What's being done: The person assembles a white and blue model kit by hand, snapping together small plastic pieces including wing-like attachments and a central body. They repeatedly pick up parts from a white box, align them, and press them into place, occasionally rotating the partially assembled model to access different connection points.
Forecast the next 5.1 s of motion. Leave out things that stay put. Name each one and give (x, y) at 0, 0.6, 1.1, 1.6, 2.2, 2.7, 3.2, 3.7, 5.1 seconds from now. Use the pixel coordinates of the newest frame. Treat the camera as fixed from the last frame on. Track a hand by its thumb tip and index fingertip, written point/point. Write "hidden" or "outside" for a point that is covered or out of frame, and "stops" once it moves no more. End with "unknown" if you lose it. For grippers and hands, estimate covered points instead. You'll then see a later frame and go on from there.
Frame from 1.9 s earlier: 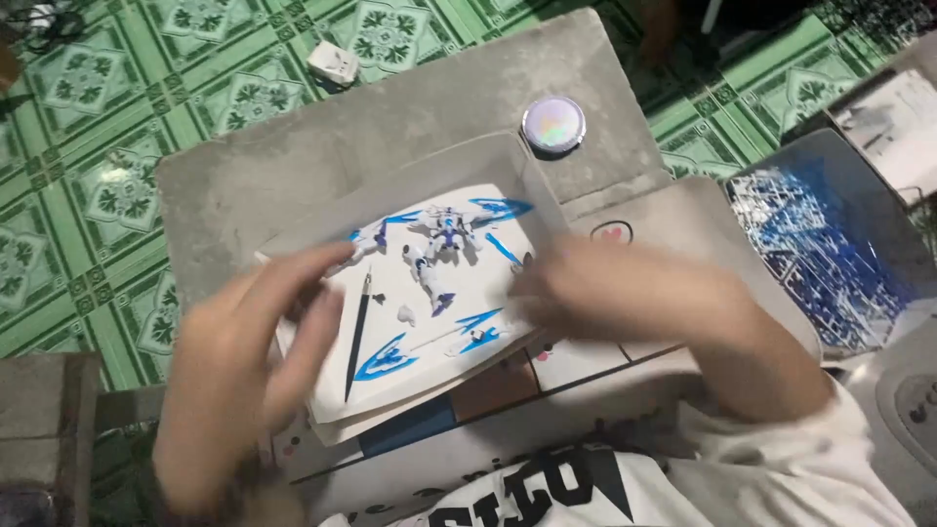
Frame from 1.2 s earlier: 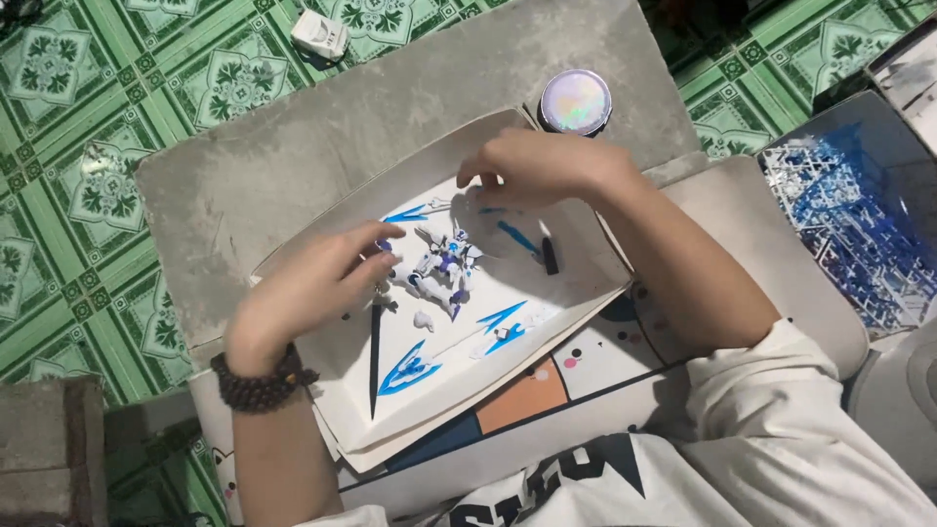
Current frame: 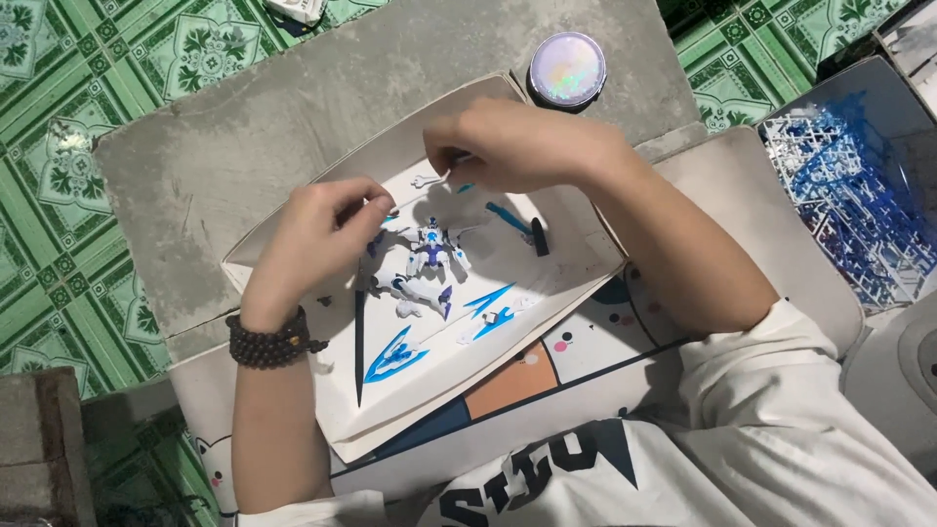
blue and white winged model piece with white rod: (395, 356) (395, 356) (395, 356) (409, 324) (429, 279) (423, 266) (335, 271) (368, 302) (396, 347)
left hand: (384, 212)/(390, 212) (389, 237)/(393, 248) (379, 222)/(390, 177) (446, 333)/(440, 339) (405, 299)/(401, 299) (406, 275)/(417, 288) (330, 230)/(372, 191) (345, 316)/(329, 154) (367, 389)/(375, 230)
right hand: (465, 182)/(449, 172) (488, 192)/(478, 191) (465, 192)/(447, 161) (459, 215)/(445, 182) (464, 273)/(478, 266) (462, 248)/(465, 248) (447, 213)/(445, 196) (400, 278)/(414, 263) (427, 313)/(424, 317)

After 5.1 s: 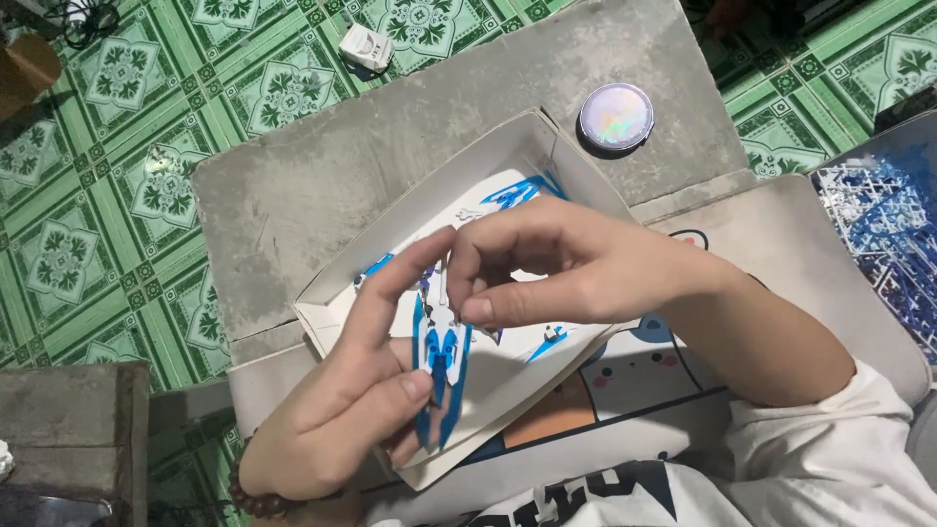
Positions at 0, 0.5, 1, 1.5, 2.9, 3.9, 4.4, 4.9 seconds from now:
blue and white winged model piece with white rod: (441, 351) (445, 362) (447, 370) (454, 374) (436, 275) (440, 201) (447, 208) (455, 203)
black hobby knife: (428, 362) (428, 362) (428, 362) (428, 362) (428, 362) (428, 362) (394, 327) (449, 252)
left hand: (420, 381)/(433, 242) (426, 397)/(440, 254) (425, 409)/(439, 255) (427, 416)/(445, 267) (434, 318)/(384, 225) (378, 299)/(378, 269) (389, 349)/(390, 319) (402, 297)/(411, 226)
right hand: (477, 316)/(475, 320) (479, 322)/(473, 335) (472, 316)/(463, 332) (470, 317)/(438, 323) (457, 284)/(437, 277) (479, 255)/(443, 158) (491, 250)/(449, 157) (506, 251)/(466, 156)

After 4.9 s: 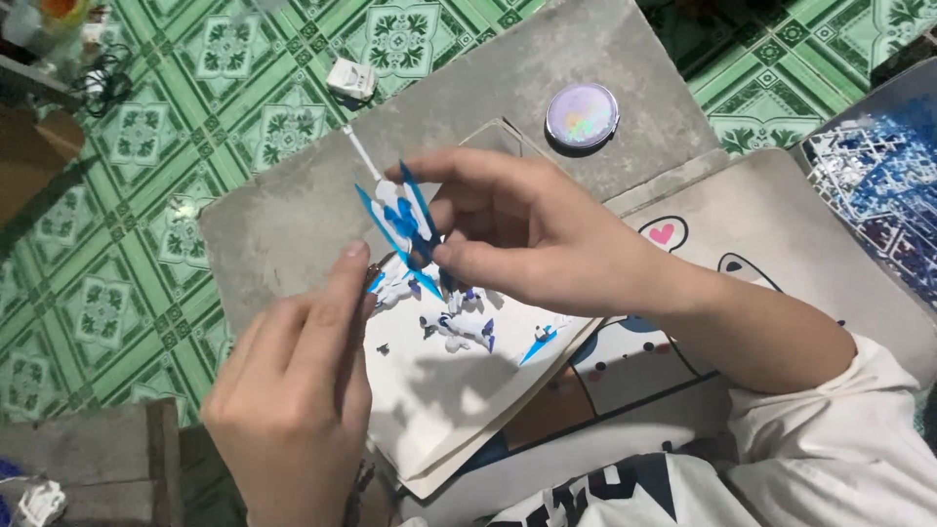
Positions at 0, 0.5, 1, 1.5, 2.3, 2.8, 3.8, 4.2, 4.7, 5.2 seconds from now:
blue and white winged model piece with white rod: (401, 220) (398, 229) (403, 224) (407, 215) (400, 225) (398, 259) (391, 226) stops
black hobby knife: (375, 271) (386, 273) (390, 278) (394, 269) (380, 271) (340, 311) (390, 270) stops
left hand: (363, 313)/(358, 247) (362, 321)/(366, 256) (383, 306)/(368, 263) (391, 301)/(375, 254) (387, 295)/(363, 260) (372, 291)/(329, 239) (397, 289)/(379, 264) (394, 291)/(376, 262) (393, 290)/(373, 260) (392, 290)/(369, 262)
right hand: (452, 260)/(401, 175) (445, 277)/(393, 187) (439, 275)/(395, 168) (439, 279)/(409, 155) (428, 278)/(395, 167) (446, 289)/(373, 193) (430, 255)/(406, 196) (424, 276)/(409, 217) (417, 283)/(418, 222) (417, 285)/(422, 224)

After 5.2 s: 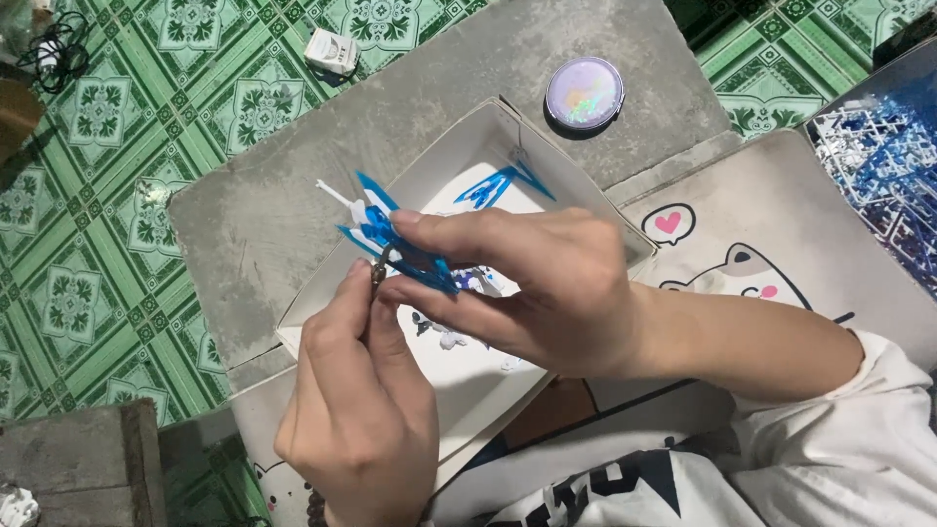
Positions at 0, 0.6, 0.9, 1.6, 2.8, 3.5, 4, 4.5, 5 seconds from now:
blue and white winged model piece with white rod: (381, 231) (382, 236) (376, 238) (381, 254) (377, 277) (398, 282) (397, 298) (404, 299) (406, 289)
black hobby knife: (378, 274) (375, 281) (369, 289) (372, 301) (315, 311) (361, 338) (317, 339) (342, 364) (348, 359)
left hand: (379, 297)/(351, 269) (374, 302)/(352, 271) (373, 315)/(352, 266) (371, 320)/(350, 277) (372, 309)/(380, 307) (413, 326)/(415, 346) (379, 342)/(390, 360) (368, 331)/(397, 350) (369, 322)/(403, 345)
right hand: (406, 293)/(409, 228) (392, 304)/(405, 237) (393, 307)/(400, 249) (397, 346)/(411, 291) (422, 311)/(389, 244) (432, 299)/(391, 219) (441, 300)/(398, 228) (445, 283)/(386, 211) (444, 269)/(378, 233)

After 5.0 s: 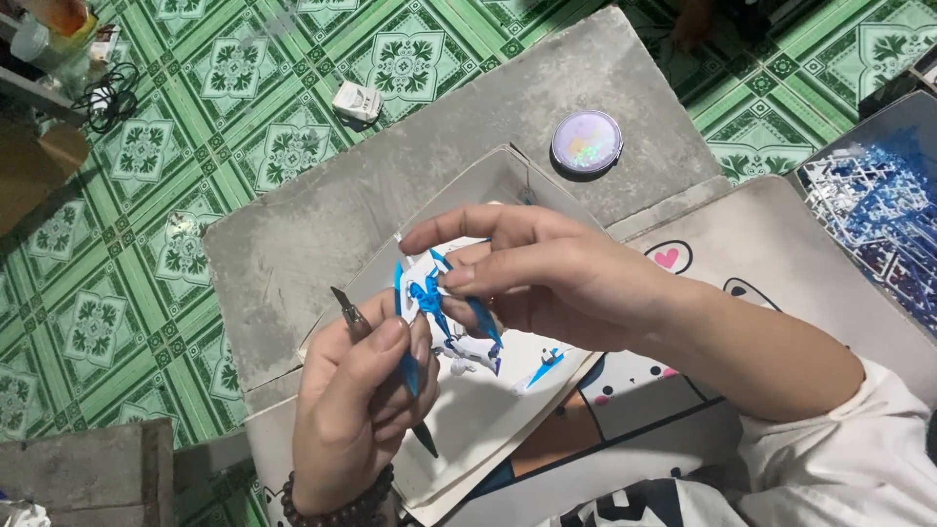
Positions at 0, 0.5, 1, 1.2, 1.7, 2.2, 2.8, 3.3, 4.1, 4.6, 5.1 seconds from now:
blue and white winged model piece with white rod: (429, 297) (434, 282) (439, 277) (427, 298) (427, 312) (409, 307) (404, 324) (400, 338) (407, 375) (408, 384) (406, 383)
black hobby knife: (375, 359) (376, 341) (386, 339) (382, 349) (374, 374) (354, 375) (377, 356) (361, 382) (340, 396) (374, 412) (401, 394)
left hand: (395, 326)/(423, 349) (362, 322)/(424, 319) (402, 343)/(363, 297) (407, 346)/(392, 282) (402, 361)/(392, 312) (385, 362)/(327, 322) (368, 379)/(355, 370) (362, 395)/(336, 388) (331, 428)/(324, 397) (355, 446)/(365, 413) (349, 469)/(389, 402)
right hand: (465, 277)/(407, 248) (469, 258)/(407, 241) (472, 254)/(410, 237) (468, 272)/(405, 273) (457, 274)/(395, 300) (432, 335)/(409, 325) (438, 345)/(423, 356) (440, 354)/(393, 339) (415, 344)/(384, 341) (423, 356)/(389, 353) (415, 358)/(399, 365)

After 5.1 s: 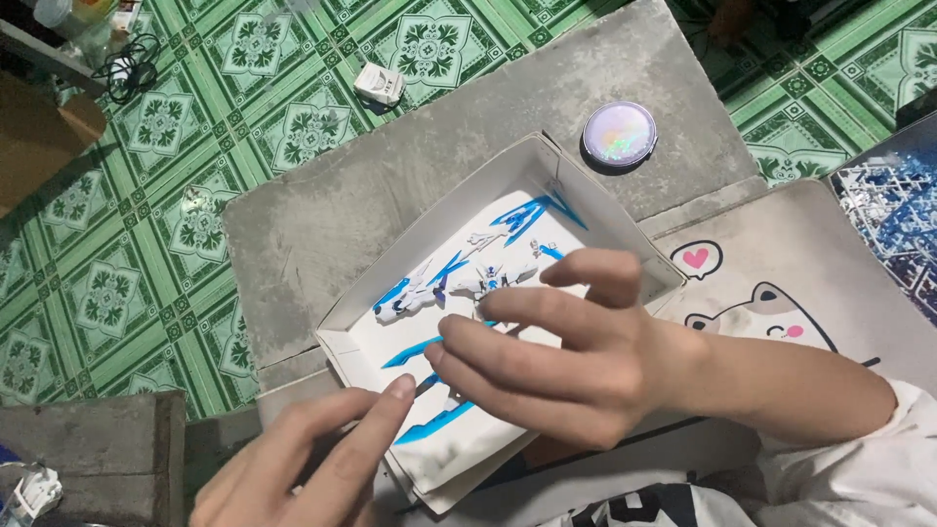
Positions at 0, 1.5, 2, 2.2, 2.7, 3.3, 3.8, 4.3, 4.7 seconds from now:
blue and white winged model piece with white rod: (435, 381) (432, 312) (450, 302) stops
black hobby knife: (420, 388) (405, 337) (413, 339) (422, 330) (421, 333) (429, 327) (429, 323) (371, 365) (372, 369)
left hand: (365, 461)/(409, 396) (391, 367)/(395, 306) (407, 358)/(391, 321) (415, 350)/(407, 332) (412, 355)/(407, 336) (412, 360)/(417, 329) (397, 356)/(412, 294) (390, 365)/(418, 294) (382, 362)/(415, 282)
right hand: (444, 355)/(428, 362) (475, 363)/(444, 334) (483, 327)/(442, 302) (482, 323)/(453, 318) (488, 320)/(466, 331) (481, 319)/(457, 330) (484, 309)/(457, 326) (482, 305)/(458, 326) (480, 323)/(459, 334)

